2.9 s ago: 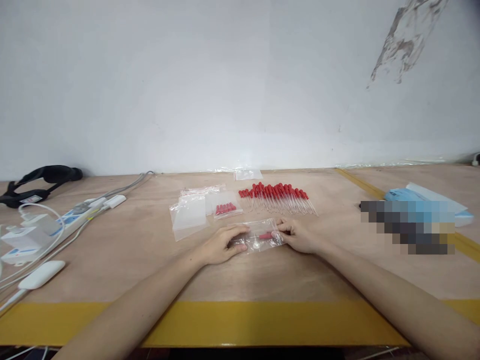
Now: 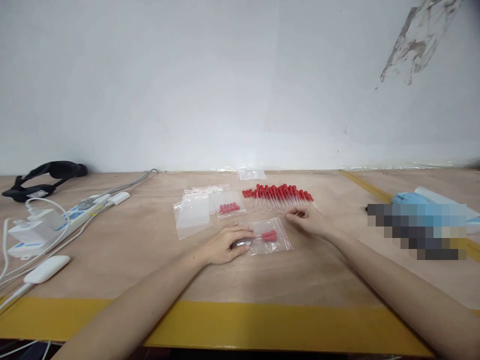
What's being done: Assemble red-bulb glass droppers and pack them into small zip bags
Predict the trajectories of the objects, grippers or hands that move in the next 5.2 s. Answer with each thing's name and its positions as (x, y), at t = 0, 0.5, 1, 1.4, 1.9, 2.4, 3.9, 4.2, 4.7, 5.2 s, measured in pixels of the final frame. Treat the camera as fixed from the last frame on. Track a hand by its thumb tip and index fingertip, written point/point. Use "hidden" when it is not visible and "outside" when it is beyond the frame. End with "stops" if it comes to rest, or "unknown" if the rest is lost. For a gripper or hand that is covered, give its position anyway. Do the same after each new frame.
red-bulb glass dropper: hidden hidden (288, 200) (288, 216) (277, 228) (259, 231) stops
red-bulb glass dropper: hidden hidden hidden hidden hidden hidden (297, 212) (292, 220) (279, 229) (261, 233)
left hand: (250, 248)/(258, 237) (248, 249)/(255, 240) (248, 248)/(257, 234) (248, 248)/(256, 234) (248, 247)/(254, 235) (248, 246)/(254, 236) (248, 248)/(255, 236) (248, 248)/(254, 236) (248, 248)/(254, 236) (248, 247)/(252, 246)
right hand: (287, 217)/(285, 218) (275, 197)/(276, 190) (288, 196)/(294, 182) (290, 212)/(295, 209) (282, 229)/(282, 223) (279, 224)/(276, 216) (291, 211)/(304, 198) (289, 216)/(297, 207) (285, 232)/(282, 228) (289, 210)/(287, 209)

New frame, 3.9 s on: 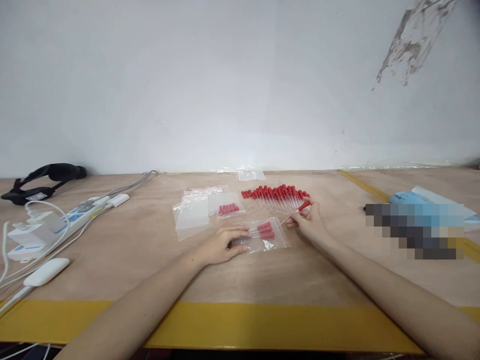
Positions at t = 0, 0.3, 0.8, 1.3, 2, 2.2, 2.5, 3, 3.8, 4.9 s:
red-bulb glass dropper: (295, 213) (291, 220) (278, 230) (260, 234) (260, 234) (260, 234) (260, 234) (260, 234) (260, 234) hidden
red-bulb glass dropper: hidden hidden hidden hidden hidden (280, 196) (293, 203) (301, 216) (278, 232) (263, 240)
left hand: (247, 249)/(254, 237) (248, 249)/(253, 237) (247, 249)/(253, 237) (247, 248)/(251, 247) (247, 249)/(255, 242) (247, 249)/(255, 242) (247, 248)/(255, 241) (246, 249)/(255, 240) (247, 249)/(255, 237) (247, 247)/(255, 235)
right hand: (290, 212)/(302, 199) (288, 216)/(296, 208) (284, 232)/(281, 229) (288, 211)/(286, 209) (277, 196)/(277, 196) (277, 195)/(278, 196) (288, 198)/(294, 192) (296, 210)/(307, 200) (288, 227)/(292, 223) (278, 229)/(285, 232)

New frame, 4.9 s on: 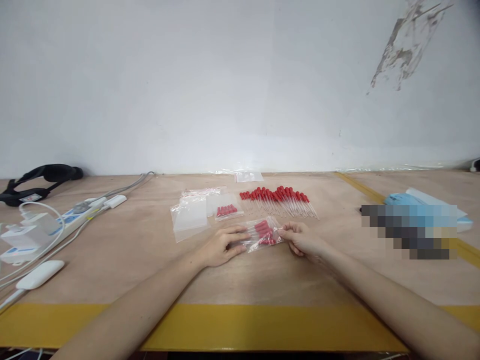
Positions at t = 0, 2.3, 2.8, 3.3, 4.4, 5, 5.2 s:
clear zip bag: (259, 234) (230, 210) stops
clear zip bag: (190, 221) (169, 222) (253, 244) (260, 239) (263, 241) (272, 242) (271, 242)
red-bulb glass dropper: hidden hidden hidden (285, 207) (270, 237) (266, 240) (266, 240)
left hand: (245, 248)/(253, 236) (184, 209)/(184, 209) (246, 248)/(252, 234) (245, 250)/(256, 238) (251, 257)/(258, 228) (248, 250)/(256, 238) (248, 247)/(256, 240)
right hand: (276, 230)/(282, 233) (246, 209)/(250, 212) (268, 201)/(269, 196) (283, 204)/(290, 187) (281, 238)/(278, 235) (288, 208)/(288, 209) (282, 201)/(281, 200)

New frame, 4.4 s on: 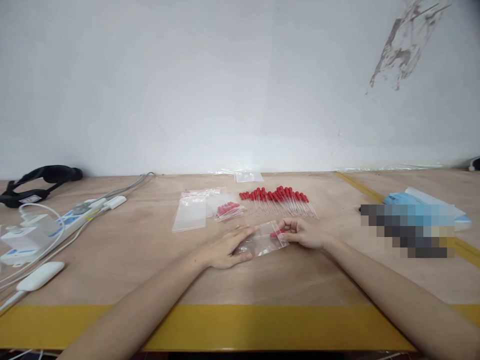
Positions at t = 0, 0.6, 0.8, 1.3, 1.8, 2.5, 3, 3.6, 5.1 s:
red-bulb glass dropper: hidden hidden hidden (283, 200) (296, 219) (284, 235) (264, 238) stops
red-bulb glass dropper: hidden hidden hidden hidden hidden hidden hidden (281, 200) (263, 233)
left hand: (251, 257)/(258, 228) (248, 250)/(256, 238) (248, 247)/(256, 240) (246, 248)/(252, 241) (246, 248)/(253, 238) (248, 253)/(253, 234) (248, 253)/(254, 235) (247, 255)/(253, 237) (247, 253)/(253, 232)
right hand: (281, 238)/(278, 235) (288, 208)/(288, 209) (282, 201)/(281, 200) (282, 198)/(280, 201) (294, 216)/(302, 211) (292, 237)/(289, 235) (289, 220)/(287, 219) (280, 206)/(280, 204) (278, 230)/(279, 234)

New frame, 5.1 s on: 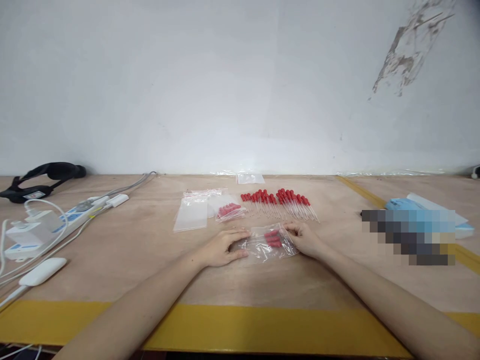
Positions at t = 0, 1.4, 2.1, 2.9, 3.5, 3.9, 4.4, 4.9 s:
red-bulb glass dropper: hidden (303, 222) (281, 232) (264, 237) (264, 237) hidden hidden hidden
red-bulb glass dropper: hidden hidden hidden (302, 203) (296, 198) (301, 225) (298, 228) (286, 235)
left hand: (249, 255)/(255, 234) (248, 254)/(257, 239) (247, 253)/(257, 237) (247, 254)/(256, 245) (247, 254)/(258, 241) (247, 252)/(258, 247) (247, 252)/(259, 247) unknown
right hand: (280, 232)/(280, 236) (300, 216)/(310, 209) (285, 234)/(283, 230) (293, 201)/(296, 200) (291, 195)/(295, 195) (297, 220)/(307, 209) (295, 222)/(302, 214) (295, 227)/(298, 226)

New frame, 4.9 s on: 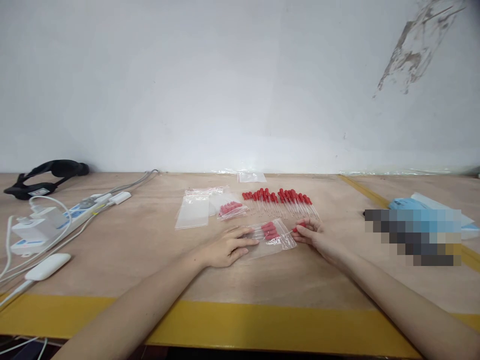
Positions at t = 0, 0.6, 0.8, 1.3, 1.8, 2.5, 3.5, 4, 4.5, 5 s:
clear zip bag: (269, 238) (269, 238) (269, 238) (270, 239) (270, 240) (268, 239) (256, 201) (227, 207) stops
clear zip bag: (193, 210) (193, 210) (193, 210) (193, 210) (193, 210) (193, 210) (191, 211) (194, 209) (252, 236) (255, 238)
red-bulb glass dropper: (287, 234) (274, 238) (272, 240) (272, 242) hidden hidden hidden hidden hidden hidden
right hand: (296, 226)/(299, 225) (284, 231)/(289, 236) (281, 232)/(289, 235) (283, 234)/(288, 237) (284, 231)/(292, 237) (282, 236)/(288, 233) (263, 194)/(263, 191) (231, 221)/(233, 223) (261, 200)/(264, 201) (267, 195)/(269, 199)

